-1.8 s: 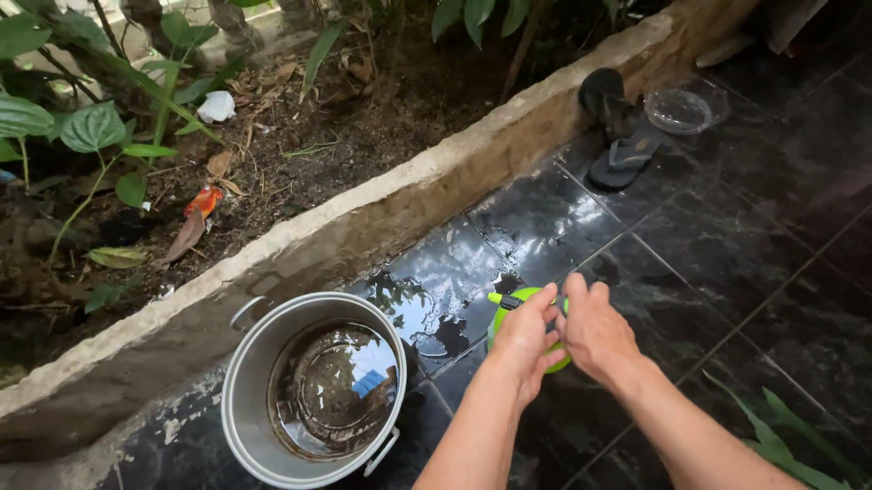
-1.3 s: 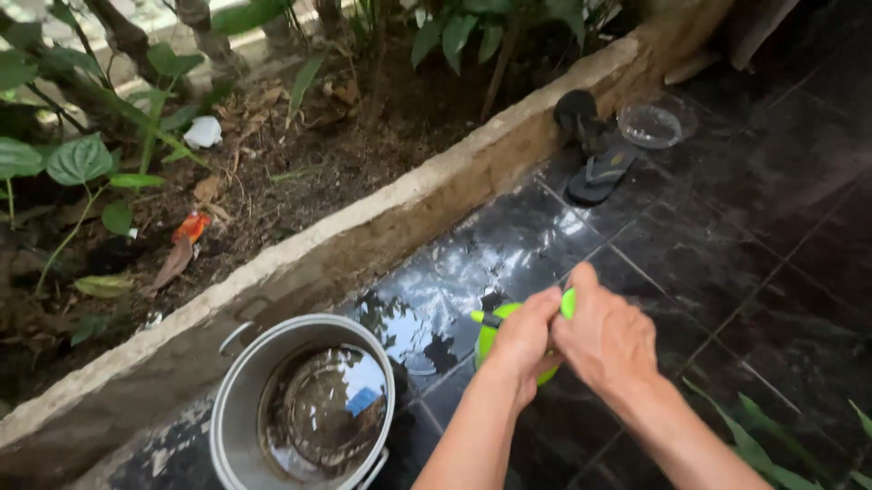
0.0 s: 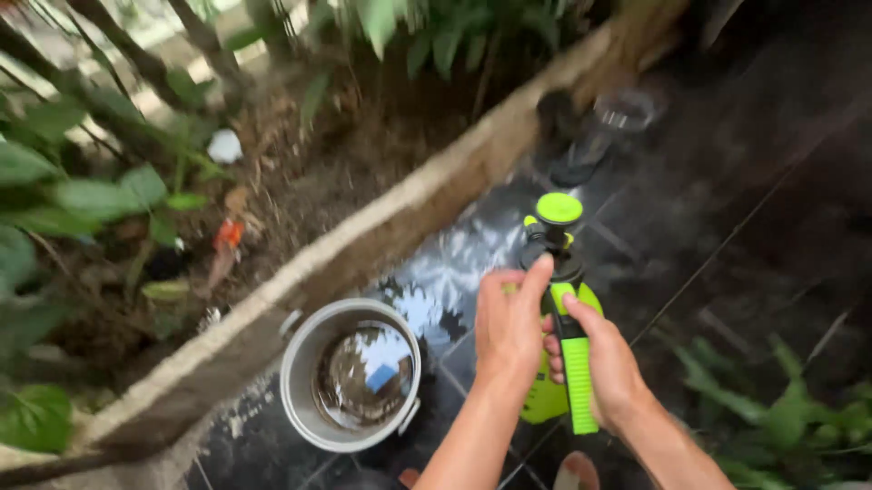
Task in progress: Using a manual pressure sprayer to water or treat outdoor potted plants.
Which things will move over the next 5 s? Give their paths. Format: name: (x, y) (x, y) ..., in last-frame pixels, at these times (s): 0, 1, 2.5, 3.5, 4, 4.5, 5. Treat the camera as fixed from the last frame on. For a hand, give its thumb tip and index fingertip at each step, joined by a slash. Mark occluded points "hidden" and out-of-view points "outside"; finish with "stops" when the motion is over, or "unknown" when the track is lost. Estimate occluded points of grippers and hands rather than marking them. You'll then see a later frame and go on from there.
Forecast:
lime green pump pressure sprayer: (556, 320) (382, 262) (500, 156) (385, 142) (337, 188) (362, 234) (192, 74)
left hand: (547, 261)/(521, 282) (446, 148)/(446, 177) outside/(563, 71) outside/(432, 80) (355, 21)/(364, 103) (375, 64)/(385, 115) outside
right hand: (571, 300)/(548, 327) (412, 130)/(378, 191) (540, 14)/(511, 48) outside/(383, 66) (333, 52)/(329, 107) (341, 98)/(329, 118) outside

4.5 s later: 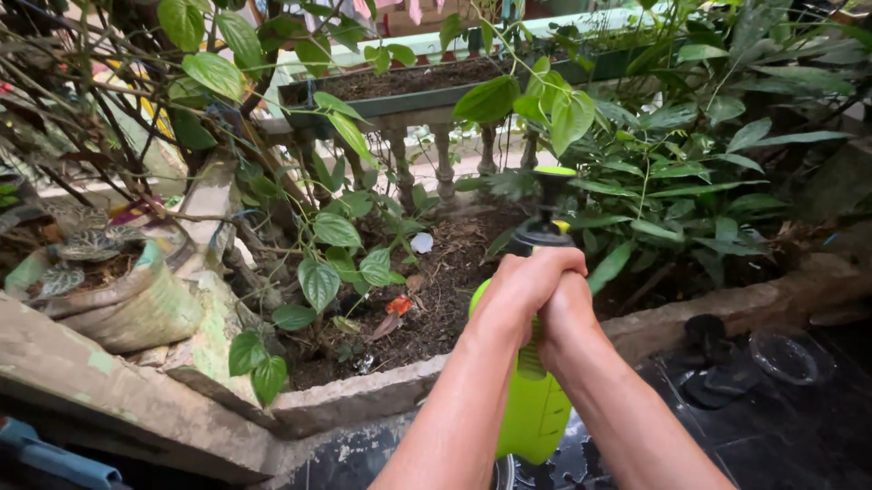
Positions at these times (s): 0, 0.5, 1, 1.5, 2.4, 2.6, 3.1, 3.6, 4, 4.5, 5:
lime green pump pressure sprayer: (526, 327) (495, 238) (412, 121) (362, 98) (361, 105) (348, 120) (359, 135) (358, 124) (418, 127) (458, 112) (442, 103)
left hand: (578, 264)/(564, 274) (543, 163)/(526, 190) (445, 36)/(453, 75) (389, 27)/(401, 62) (377, 56)/(382, 80) (374, 77)/(367, 97) (388, 95)/(373, 112) (401, 80)/(377, 102) (472, 86)/(432, 108) (526, 76)/(469, 100) (506, 66)/(460, 89)
right hand: (540, 253)/(527, 257) (502, 146)/(484, 172) (431, 29)/(416, 60) (375, 12)/(365, 41) (388, 57)/(380, 91) (369, 76)/(370, 110) (387, 95)/(382, 122) (383, 91)/(383, 97) (445, 87)/(432, 123) (485, 71)/(477, 108) (468, 49)/(456, 82)

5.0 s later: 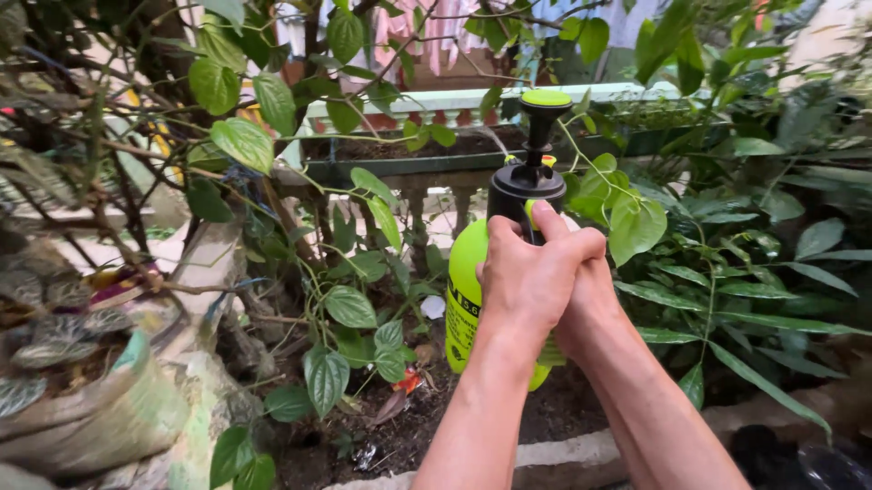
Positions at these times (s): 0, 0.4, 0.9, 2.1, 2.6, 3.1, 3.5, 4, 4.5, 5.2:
lime green pump pressure sprayer: (504, 259) (460, 245) (346, 253) (327, 248) (311, 241) (300, 239) (310, 242) (293, 240) (343, 237) (399, 237)
left hand: (596, 239)/(521, 234) (543, 221)/(474, 221) (426, 213)/(372, 223) (398, 204)/(351, 216) (383, 195)/(335, 209) (374, 197)/(331, 208) (376, 205)/(340, 215) (377, 199)/(327, 213) (412, 214)/(376, 217) (478, 221)/(425, 217)
right hand: (543, 205)/(522, 236) (484, 222)/(479, 219) (372, 231)/(375, 219) (347, 211)/(348, 220) (335, 211)/(346, 219) (318, 244)/(328, 215) (321, 236)/(333, 218) (318, 240)/(331, 222) (356, 246)/(376, 221) (433, 218)/(438, 215)

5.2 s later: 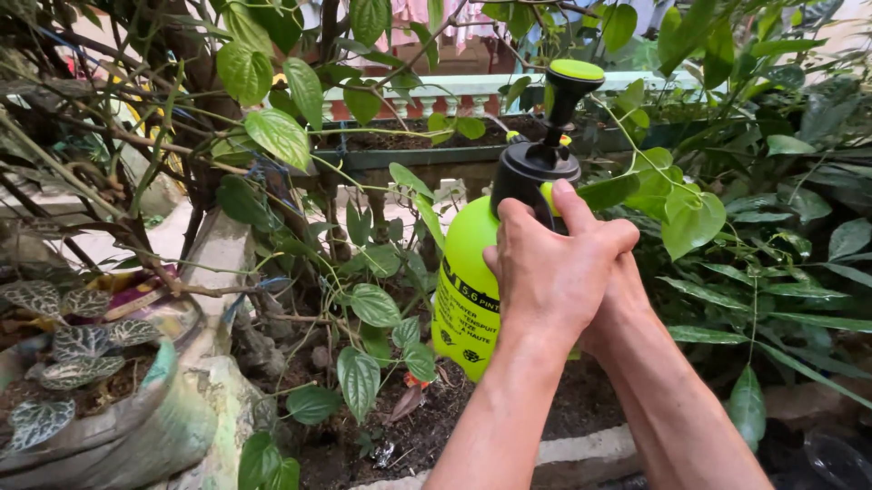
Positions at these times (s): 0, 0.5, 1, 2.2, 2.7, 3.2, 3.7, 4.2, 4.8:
lime green pump pressure sprayer: (507, 242) (607, 233) (718, 293) (740, 384) (741, 370) (752, 358) (719, 337) (601, 261) (502, 256)
left hand: (625, 227)/(533, 220) (731, 239)/(628, 217) (855, 272)/(717, 262) (805, 231)/(804, 233) (819, 183)/(824, 186) outside (779, 179)/(741, 182) (745, 226)/(600, 254) (613, 220)/(517, 232)
right hand: (550, 221)/(541, 217) (676, 188)/(626, 238) (777, 247)/(713, 274) (713, 364)/(730, 384) (710, 362)/(725, 377) (715, 360)/(725, 375) (739, 300)/(716, 338) (658, 215)/(618, 238) (531, 207)/(494, 208)

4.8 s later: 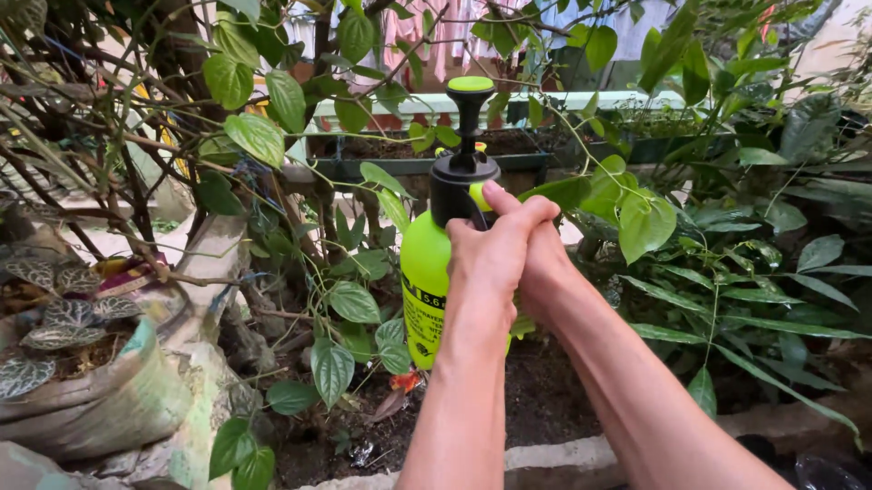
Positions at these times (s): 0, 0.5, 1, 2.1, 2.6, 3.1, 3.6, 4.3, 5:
lime green pump pressure sprayer: (456, 242) (432, 220) (396, 207) (422, 193) (434, 184) (401, 183) (367, 183) (388, 194) (493, 164)
left hand: (548, 208)/(477, 224) (515, 154)/(428, 198) (477, 116)/(423, 182) (504, 100)/(436, 163) (520, 96)/(469, 161) (496, 93)/(430, 157) (455, 93)/(393, 159) (475, 111)/(432, 165) (585, 85)/(505, 143)
right hand: (476, 195)/(456, 200) (435, 152)/(409, 185) (374, 107)/(347, 139) (415, 96)/(389, 133) (412, 88)/(382, 125) (372, 84)/(344, 109) (371, 100)/(343, 110) (368, 101)/(349, 128) (489, 77)/(447, 102)

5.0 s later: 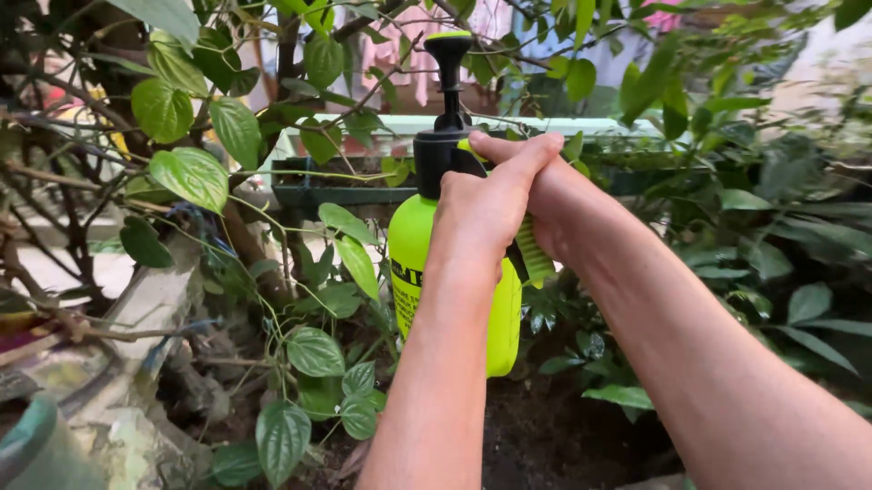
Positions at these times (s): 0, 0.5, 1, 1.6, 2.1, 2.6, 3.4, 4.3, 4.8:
lime green pump pressure sprayer: (455, 220) (508, 202) (546, 204) (559, 206) (563, 210) (577, 205) (593, 218) (615, 228) (607, 229)
left hand: (553, 140)/(470, 192) (609, 131)/(499, 178) (645, 136)/(553, 181) (661, 142)/(567, 179) (668, 152)/(559, 189) (678, 160)/(558, 190) (708, 170)/(578, 191) (716, 187)/(589, 214) (689, 196)/(590, 213)
right hand: (447, 132)/(402, 153) (525, 117)/(478, 158) (553, 116)/(500, 160) (573, 129)/(527, 164) (582, 137)/(520, 177) (605, 143)/(539, 170) (620, 150)/(554, 182) (620, 180)/(610, 222) (611, 189)/(614, 231)

